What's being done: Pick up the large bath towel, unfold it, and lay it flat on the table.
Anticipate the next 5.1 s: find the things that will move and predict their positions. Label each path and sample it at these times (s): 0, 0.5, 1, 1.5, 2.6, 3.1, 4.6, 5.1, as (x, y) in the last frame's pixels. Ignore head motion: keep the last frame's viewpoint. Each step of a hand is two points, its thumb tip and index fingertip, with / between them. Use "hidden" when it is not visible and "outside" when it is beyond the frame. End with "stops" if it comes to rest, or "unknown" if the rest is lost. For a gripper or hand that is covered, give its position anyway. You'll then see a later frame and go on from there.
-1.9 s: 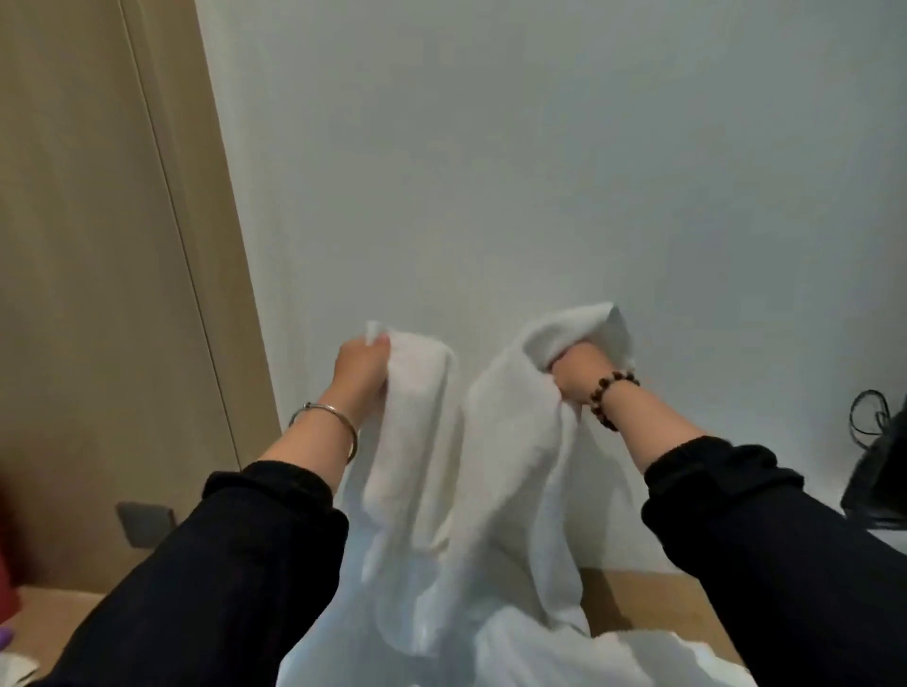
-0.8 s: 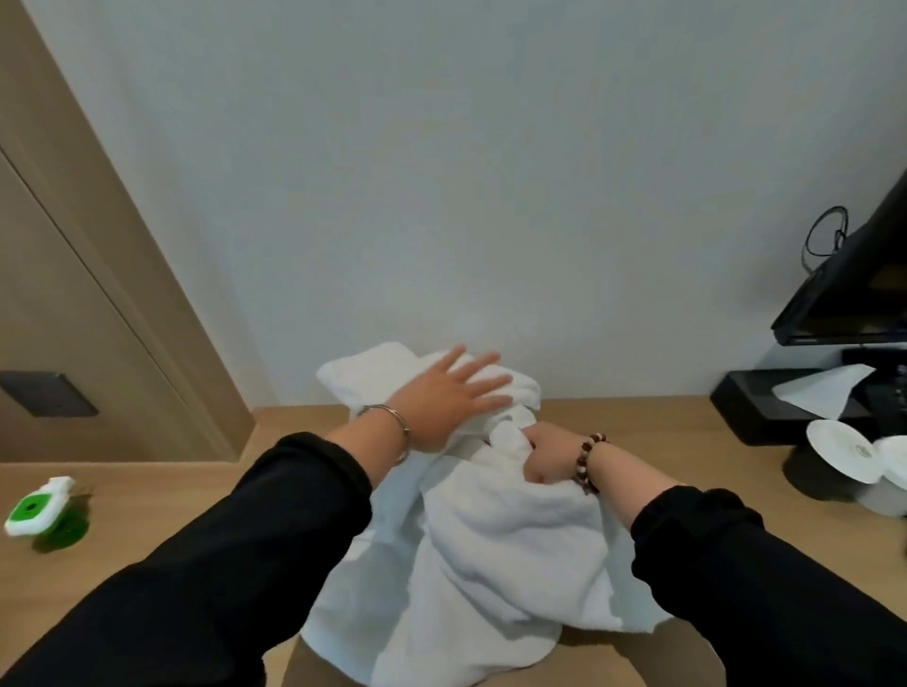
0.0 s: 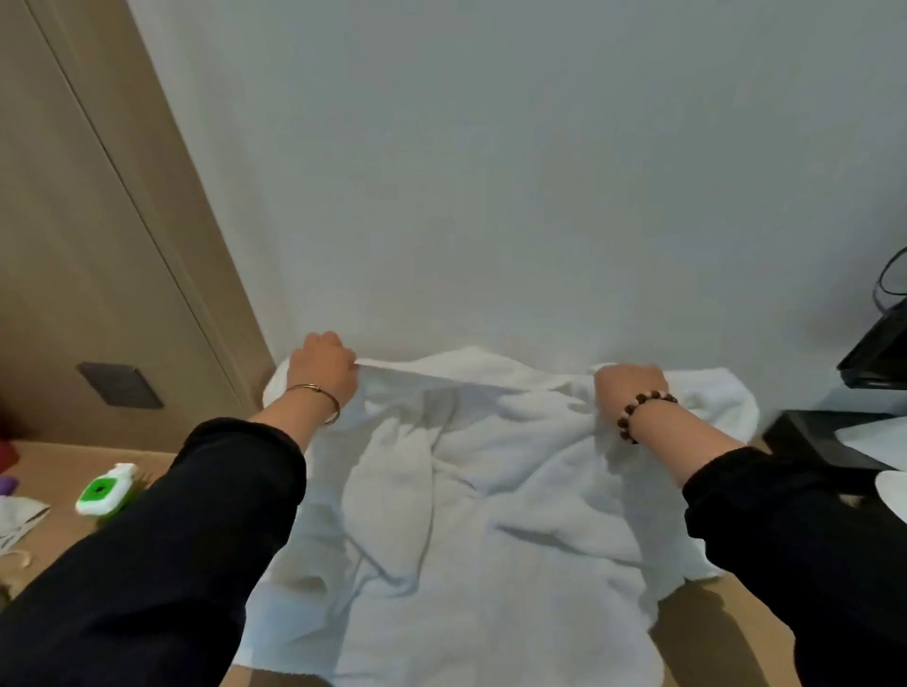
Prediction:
large white bath towel: (482, 517) (459, 539) (444, 552) (463, 559) (463, 558) (501, 569) (493, 492) (504, 494)
left hand: (348, 358)/(346, 360) (387, 421)/(390, 394) (395, 511)/(385, 534) (348, 475)/(328, 464) (421, 447)/(417, 379) (452, 388)/(443, 408) (375, 221)/(371, 246) (498, 285)/(483, 300)
right hand: (612, 386)/(608, 395) (477, 447)/(475, 421) (395, 451)/(400, 435) (494, 493)/(499, 502) (448, 434)/(439, 438) (562, 451)/(576, 436) (565, 476)/(544, 422) (551, 406)/(554, 413)

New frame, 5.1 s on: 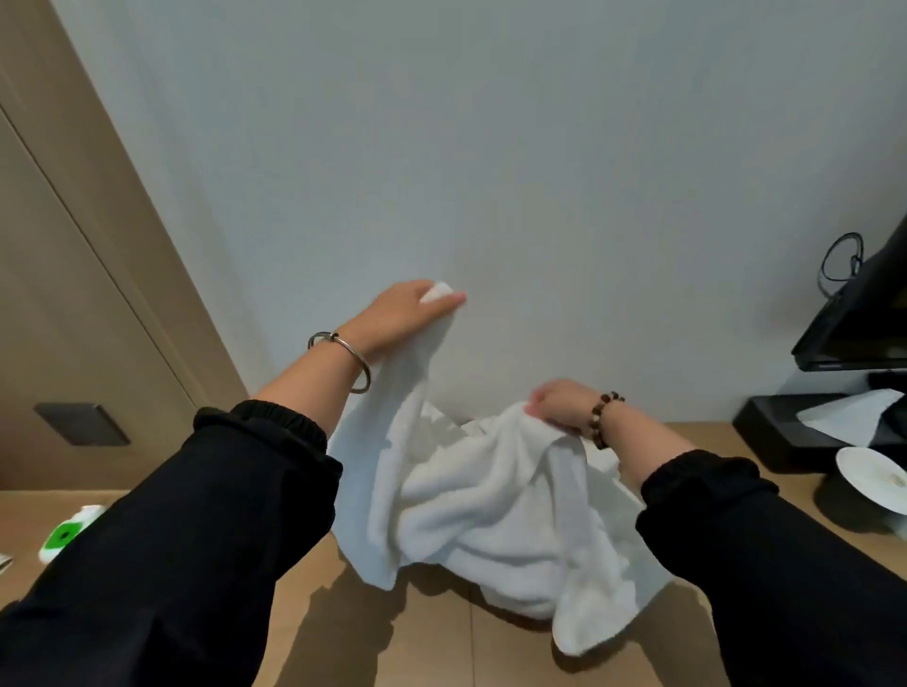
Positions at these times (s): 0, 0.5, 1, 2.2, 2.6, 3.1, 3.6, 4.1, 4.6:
large white bath towel: (482, 503) (475, 454) (459, 202) (414, 404) (413, 413) (455, 339) (466, 455) (472, 479) (463, 469)
left hand: (460, 297)/(447, 312) (457, 292)/(445, 308) outside (313, 132)/(314, 156) (341, 186)/(347, 208) (331, 39)/(319, 63) (400, 261)/(427, 256) (395, 331)/(426, 332) (403, 261)/(420, 260)
right hand: (523, 411)/(526, 418) (499, 393)/(494, 386) outside (475, 333)/(496, 347) (481, 139)/(474, 142) outside (471, 251)/(461, 230) (469, 356)/(458, 362) (430, 259)/(473, 282)

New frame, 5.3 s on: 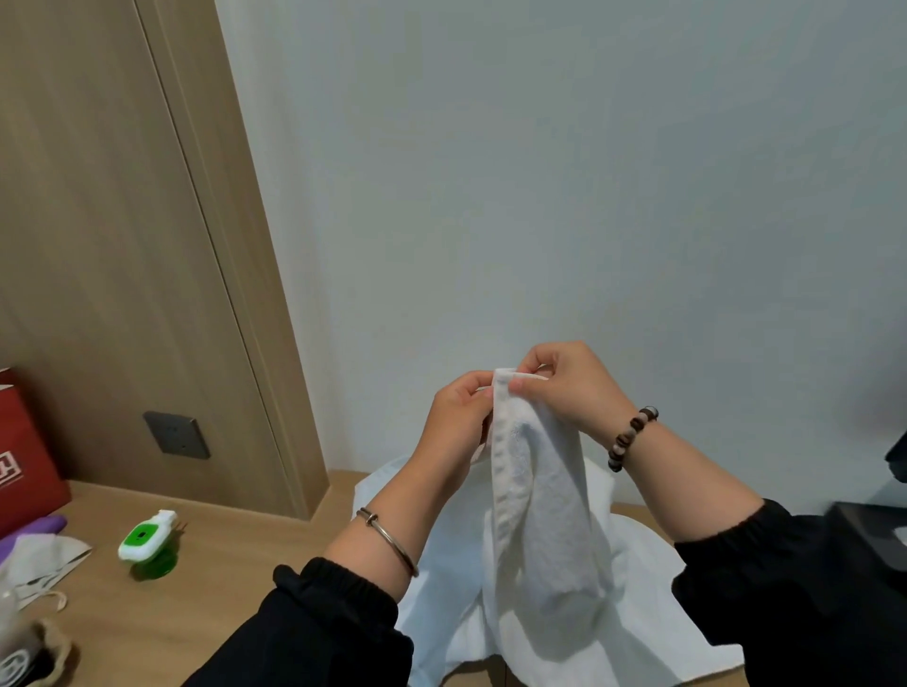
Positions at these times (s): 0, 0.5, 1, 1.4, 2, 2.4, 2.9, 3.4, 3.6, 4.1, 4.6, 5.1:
large white bath towel: (539, 559) (542, 562) (538, 560) (537, 556) (536, 564) (533, 535) (521, 550) (518, 552) (519, 547) (514, 545) (514, 564) (518, 563)
left hand: (507, 390)/(521, 387) (490, 395)/(505, 395) (471, 370)/(470, 391) (460, 367)/(456, 389) (454, 379)/(450, 401) (417, 374)/(406, 397) (425, 369)/(418, 387) (427, 376)/(425, 394) (424, 375)/(422, 393) (399, 382)/(392, 404) (374, 452)/(377, 450) (443, 430)/(433, 442)
right hand: (505, 380)/(515, 386) (510, 413)/(511, 405) (503, 384)/(517, 380) (515, 411)/(514, 404) (541, 507)/(537, 496) (549, 340)/(557, 361) (515, 453)/(516, 434) (513, 426)/(526, 424) (514, 437)/(538, 435) (512, 421)/(531, 421) (484, 432)/(501, 430) (508, 398)/(509, 406)

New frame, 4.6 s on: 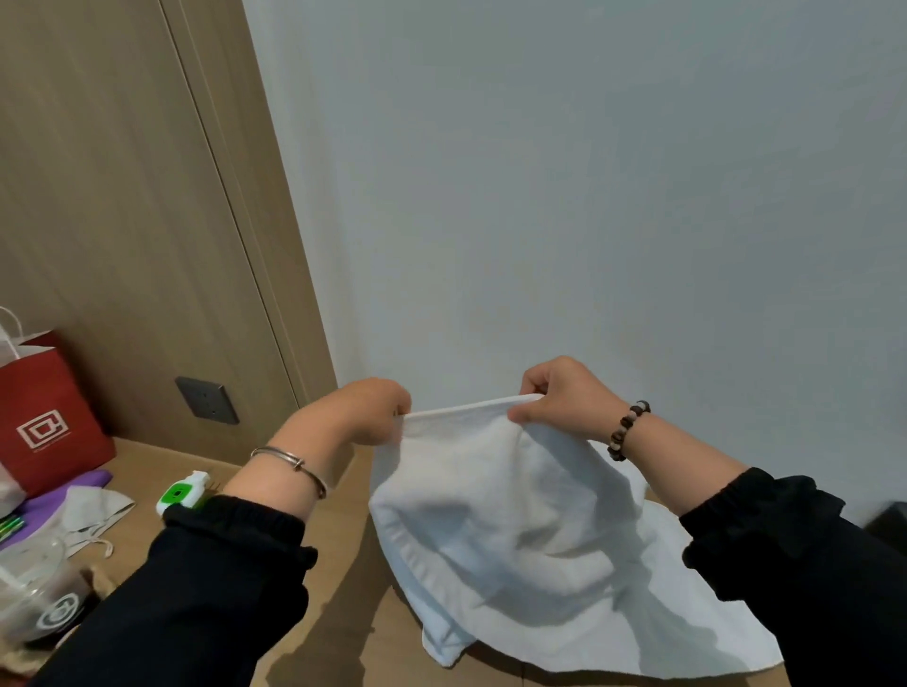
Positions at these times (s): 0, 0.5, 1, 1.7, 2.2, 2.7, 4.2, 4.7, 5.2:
large white bath towel: (539, 552) (543, 553) (546, 558) (546, 563) (555, 565) (537, 563) (540, 562) (539, 573) (538, 565)
left hand: (397, 428)/(400, 426) (468, 410)/(457, 422) (458, 411)/(447, 425) (460, 415)/(451, 429) (463, 431)/(458, 449) (445, 436)/(441, 455) (399, 444)/(386, 457) (480, 456)/(470, 469) (452, 497)/(447, 505)
right hand: (512, 414)/(530, 413) (539, 379)/(540, 388) (526, 471)/(512, 464) (538, 503)/(513, 493) (542, 457)/(532, 455) (511, 457)/(499, 455) (529, 417)/(561, 428) (497, 444)/(513, 456) (594, 473)/(575, 452)

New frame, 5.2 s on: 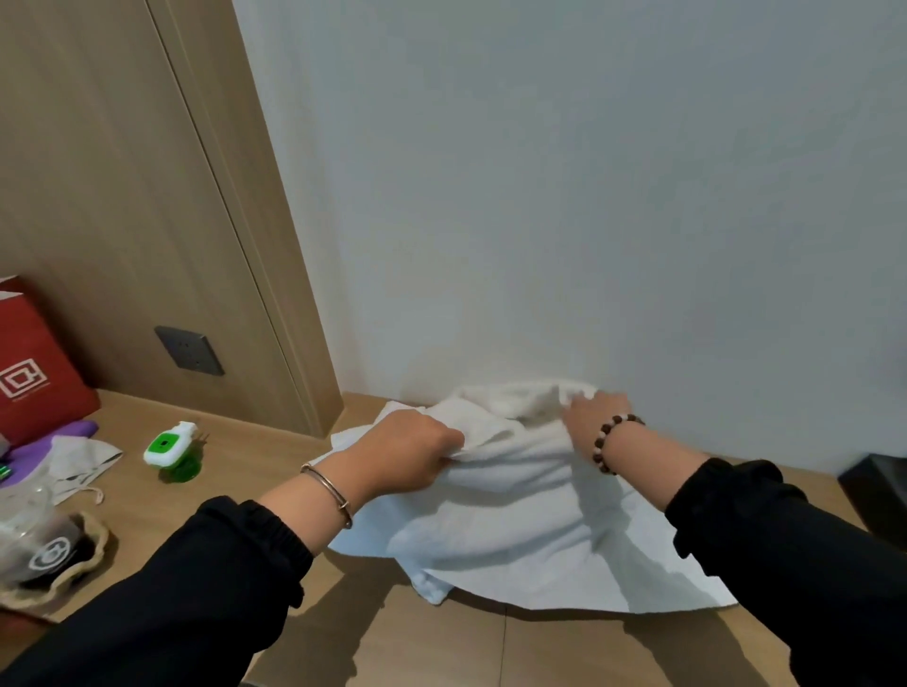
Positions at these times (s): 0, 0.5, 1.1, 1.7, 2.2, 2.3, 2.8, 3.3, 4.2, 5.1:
large white bath towel: (524, 510) (517, 512) (519, 494) (512, 492) (499, 490) (500, 490) (495, 355) (558, 211) (527, 424) outside
left hand: (441, 446)/(435, 452) (391, 460)/(397, 460) (371, 422)/(376, 424) (375, 346)/(385, 358) (386, 339)/(393, 347) (387, 342)/(398, 348) (355, 112)/(367, 129) outside (435, 311)/(407, 295) (391, 588)/(391, 587)
right hand: (583, 424)/(564, 404) (561, 418)/(569, 421) (556, 345)/(558, 358) (506, 380)/(518, 356) (543, 354)/(532, 352) (538, 383)/(536, 372) (574, 144)/(584, 165) outside (613, 290)/(609, 280) (563, 623)/(557, 625)

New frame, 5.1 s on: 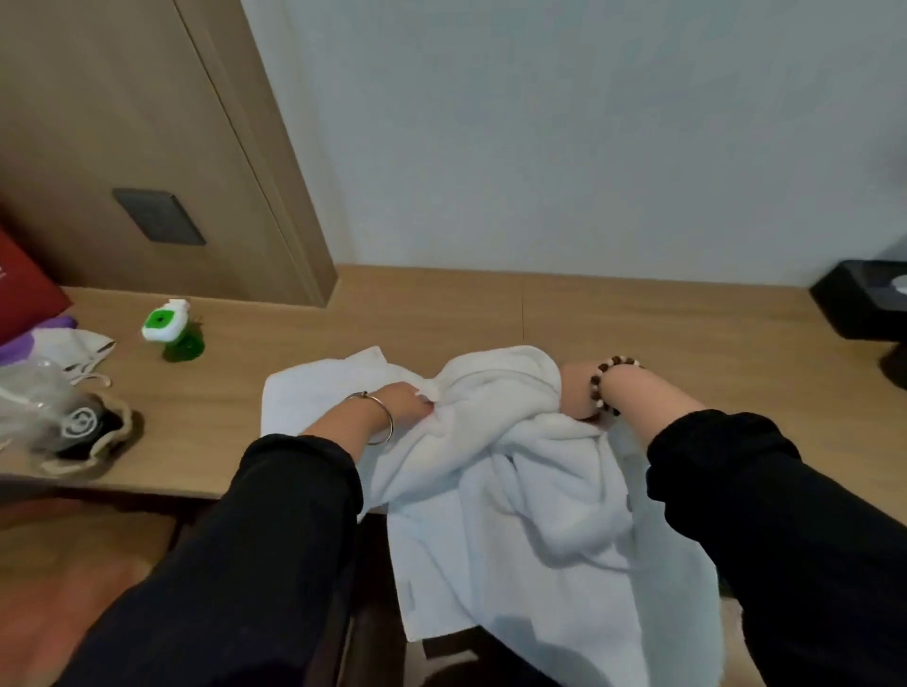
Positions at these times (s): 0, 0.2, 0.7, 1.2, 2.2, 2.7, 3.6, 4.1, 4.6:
large white bath towel: (510, 496) (451, 644) (442, 555) (473, 480) (514, 399) (511, 385) (511, 384) (523, 388) (525, 404)
left hand: (425, 408)/(422, 412) (368, 531)/(363, 541) (339, 474)/(308, 452) (359, 292)/(368, 289) (516, 331)/(501, 309) (563, 346)/(561, 298) (557, 351)/(554, 305) (574, 346)/(567, 321) (563, 352)/(566, 326)
right hand: (583, 412)/(581, 409) (546, 480)/(550, 493) (601, 460)/(593, 470) (640, 350)/(629, 371) (556, 318)/(555, 293) (621, 350)/(615, 347) (670, 305)/(676, 303) (685, 306)/(700, 321) (723, 339)/(743, 349)

